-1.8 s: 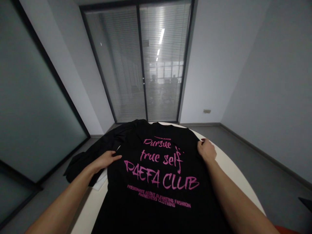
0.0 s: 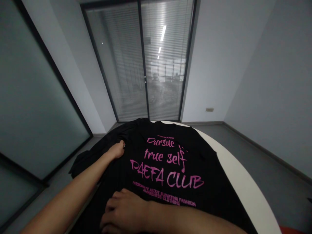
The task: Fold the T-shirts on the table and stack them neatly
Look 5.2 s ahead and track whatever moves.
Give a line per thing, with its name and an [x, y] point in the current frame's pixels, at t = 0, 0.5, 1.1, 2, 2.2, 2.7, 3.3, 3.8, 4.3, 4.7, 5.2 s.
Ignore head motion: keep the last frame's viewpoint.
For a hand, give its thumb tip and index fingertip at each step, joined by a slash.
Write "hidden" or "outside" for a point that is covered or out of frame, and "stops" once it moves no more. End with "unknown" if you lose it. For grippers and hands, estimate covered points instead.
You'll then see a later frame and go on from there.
right hand: outside/[99, 227] [136, 187]/[132, 184] [200, 141]/[207, 143] [186, 148]/[186, 142] [181, 147]/[183, 143] [179, 139]/[182, 140] [181, 147]/[181, 140] [182, 147]/[181, 141] [199, 138]/[198, 136] [204, 141]/[204, 143] [205, 142]/[201, 138]

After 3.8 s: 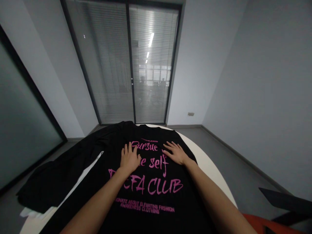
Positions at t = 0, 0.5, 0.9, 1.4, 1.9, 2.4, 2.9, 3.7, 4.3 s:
left hand: [140, 155]/[138, 146] [170, 175]/[169, 161] [172, 179]/[171, 162] [171, 177]/[165, 159] [165, 171]/[160, 156] [162, 165]/[162, 154] [162, 164]/[162, 153] [163, 166]/[159, 151] [188, 219]/[193, 190]
right hand: [164, 150]/[164, 145] [181, 141]/[180, 139] [185, 144]/[185, 145] [185, 145]/[182, 141] [185, 147]/[183, 141] [173, 138]/[173, 135] [166, 132]/[167, 133] [171, 134]/[172, 131] [181, 142]/[184, 140]

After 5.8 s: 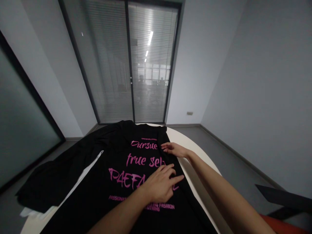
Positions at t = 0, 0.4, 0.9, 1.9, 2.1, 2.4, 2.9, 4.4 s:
left hand: [173, 188]/[183, 178] [186, 209]/[188, 200] [171, 216]/[178, 214] unknown
right hand: [164, 152]/[160, 147] [166, 155]/[161, 152] [164, 155]/[159, 151] [163, 153]/[159, 150] [158, 149]/[158, 145] [155, 145]/[157, 139] [159, 139]/[157, 136] [159, 129]/[154, 128]

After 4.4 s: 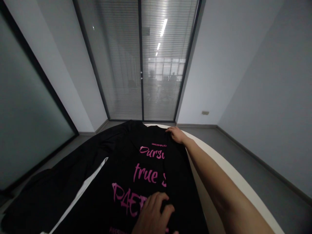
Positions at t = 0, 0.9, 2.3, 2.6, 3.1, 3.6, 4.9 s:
black T-shirt with pink lettering: [150, 189] [149, 190] [147, 202] [146, 200] [146, 198] [146, 196] [142, 192]
left hand: [174, 227]/[172, 209] [170, 232]/[172, 207] outside outside outside outside outside
right hand: [173, 134]/[167, 132] [175, 136]/[173, 134] [183, 159]/[181, 153] [179, 159]/[179, 154] [179, 161]/[179, 153] [188, 153]/[185, 148] [178, 144]/[180, 145]

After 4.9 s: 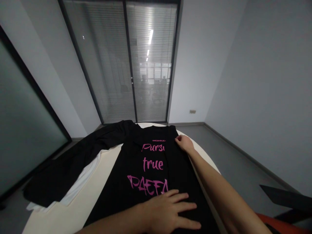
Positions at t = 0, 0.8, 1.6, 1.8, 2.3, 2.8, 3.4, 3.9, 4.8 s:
left hand: outside/[202, 226] [149, 162]/[152, 158] [121, 150]/[123, 147] [121, 150]/[124, 147] [121, 151]/[126, 150] [122, 152]/[128, 151] [121, 149]/[126, 146] [124, 145]/[124, 143] [140, 154]/[141, 146]
right hand: [176, 139]/[177, 139] [163, 139]/[167, 137] [146, 143]/[146, 139] [145, 143]/[149, 142] [143, 131]/[146, 129] [138, 129]/[141, 130] [138, 131]/[136, 127] [131, 153]/[132, 145] [145, 136]/[146, 135]

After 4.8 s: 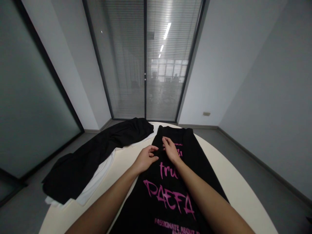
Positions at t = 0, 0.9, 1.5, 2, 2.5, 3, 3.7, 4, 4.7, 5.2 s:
black T-shirt with pink lettering: [170, 183] [178, 183] [180, 183] [181, 182] [183, 182] [183, 182] [183, 182] [183, 182] [183, 182] [185, 185]
left hand: [158, 158]/[159, 150] [169, 184]/[178, 182] [175, 185]/[177, 186] [175, 185]/[177, 186] [180, 190]/[185, 184] [176, 193]/[184, 174] [157, 163]/[163, 155] [158, 163]/[163, 155] [162, 166]/[164, 154] [175, 186]/[182, 181]
right hand: [163, 139]/[162, 137] [167, 146]/[167, 133] [167, 143]/[166, 134] [166, 132]/[165, 128] [169, 133]/[169, 128] [171, 130]/[171, 128] [175, 128]/[174, 126] [172, 126]/[172, 125] [168, 130]/[168, 128] [183, 147]/[182, 147]

